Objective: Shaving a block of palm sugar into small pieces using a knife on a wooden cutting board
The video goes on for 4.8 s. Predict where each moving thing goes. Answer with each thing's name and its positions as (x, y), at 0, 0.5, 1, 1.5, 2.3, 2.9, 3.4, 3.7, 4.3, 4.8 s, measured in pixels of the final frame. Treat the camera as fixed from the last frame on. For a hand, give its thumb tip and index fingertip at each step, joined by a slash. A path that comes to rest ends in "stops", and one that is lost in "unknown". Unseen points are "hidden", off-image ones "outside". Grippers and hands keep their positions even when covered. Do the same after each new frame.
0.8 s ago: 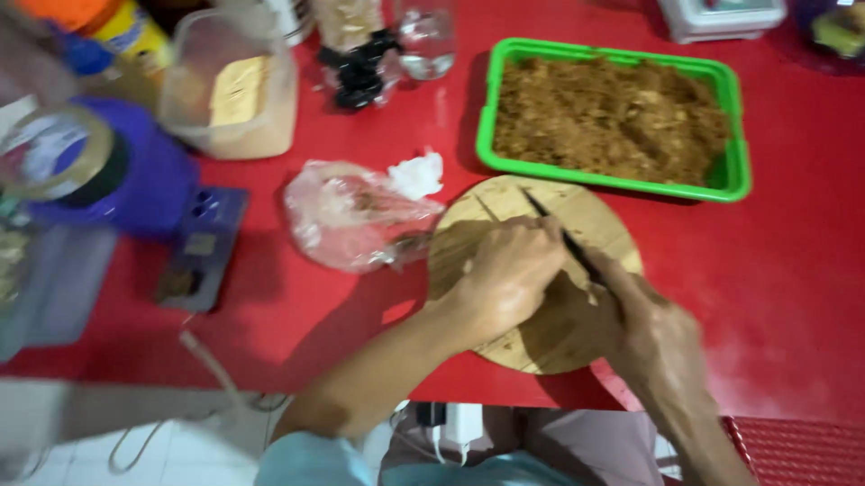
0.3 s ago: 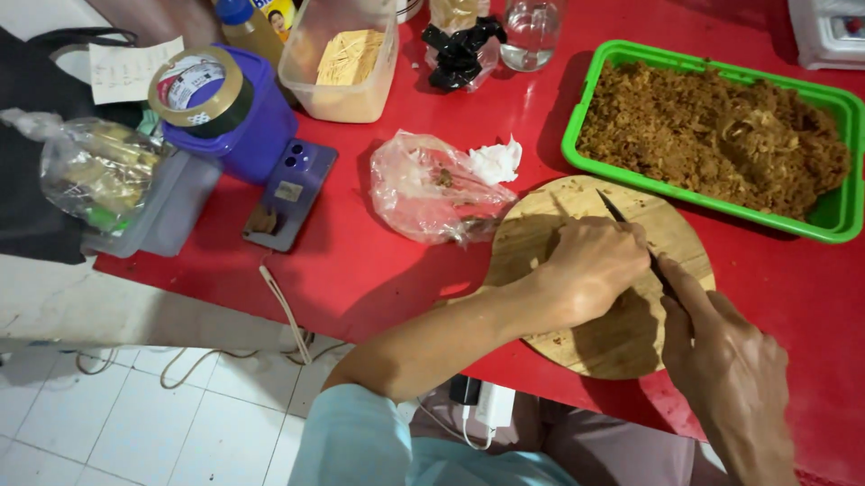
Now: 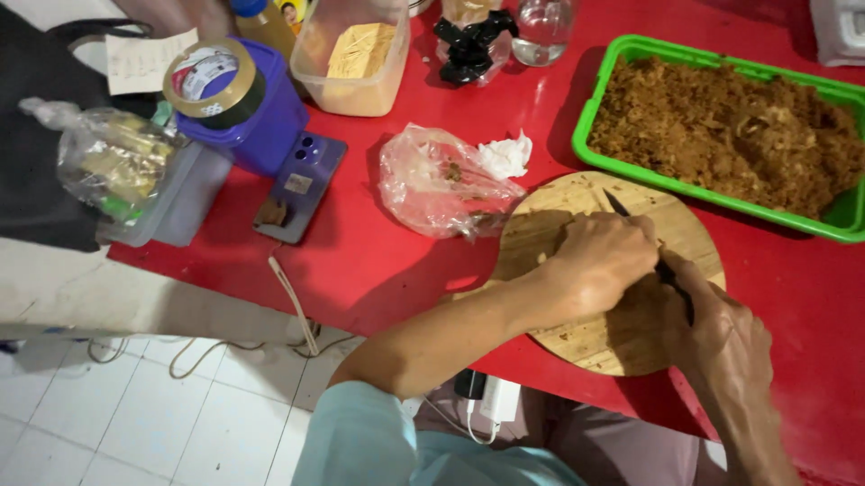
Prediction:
black-handled kitchen knife: (660, 262) (662, 255) (643, 237) (673, 258) (668, 261) (656, 261) (657, 261) (654, 263) (657, 264) (666, 271)
left hand: (610, 269)/(633, 240) (602, 277)/(621, 225) (607, 295)/(632, 226) (597, 300)/(635, 244) (594, 297)/(635, 242) (599, 293)/(637, 248) (593, 292)/(633, 244) (592, 289)/(634, 241) (594, 299)/(635, 242) (598, 299)/(639, 240)
right hand: (679, 304)/(666, 252) (680, 309)/(673, 266) (670, 301)/(657, 252) (702, 353)/(686, 289) (683, 346)/(679, 277) (674, 314)/(668, 268) (666, 339)/(671, 277) (655, 331)/(667, 276) (672, 345)/(668, 281) (686, 342)/(680, 287)

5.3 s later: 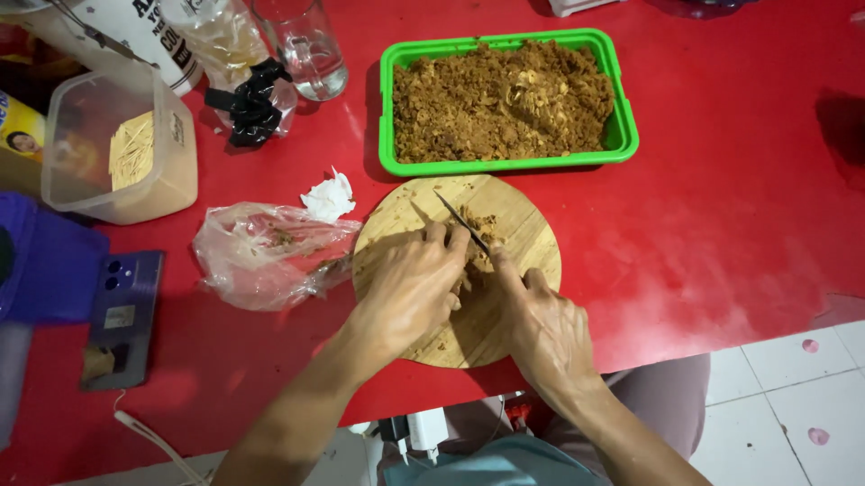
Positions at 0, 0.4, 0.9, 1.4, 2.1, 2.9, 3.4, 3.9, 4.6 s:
left hand: (448, 298)/(459, 234) (454, 305)/(456, 236) (452, 303)/(453, 238) (447, 301)/(454, 230) (445, 298)/(457, 197) (451, 302)/(453, 199) (448, 301)/(452, 212) (459, 302)/(448, 200) (459, 310)/(452, 220)
right hand: (526, 312)/(497, 251) (513, 290)/(485, 240) (530, 301)/(506, 264) (510, 306)/(500, 254) (527, 288)/(505, 263) (527, 282)/(498, 253) (518, 290)/(498, 252) (530, 286)/(503, 256) (507, 302)/(495, 250)

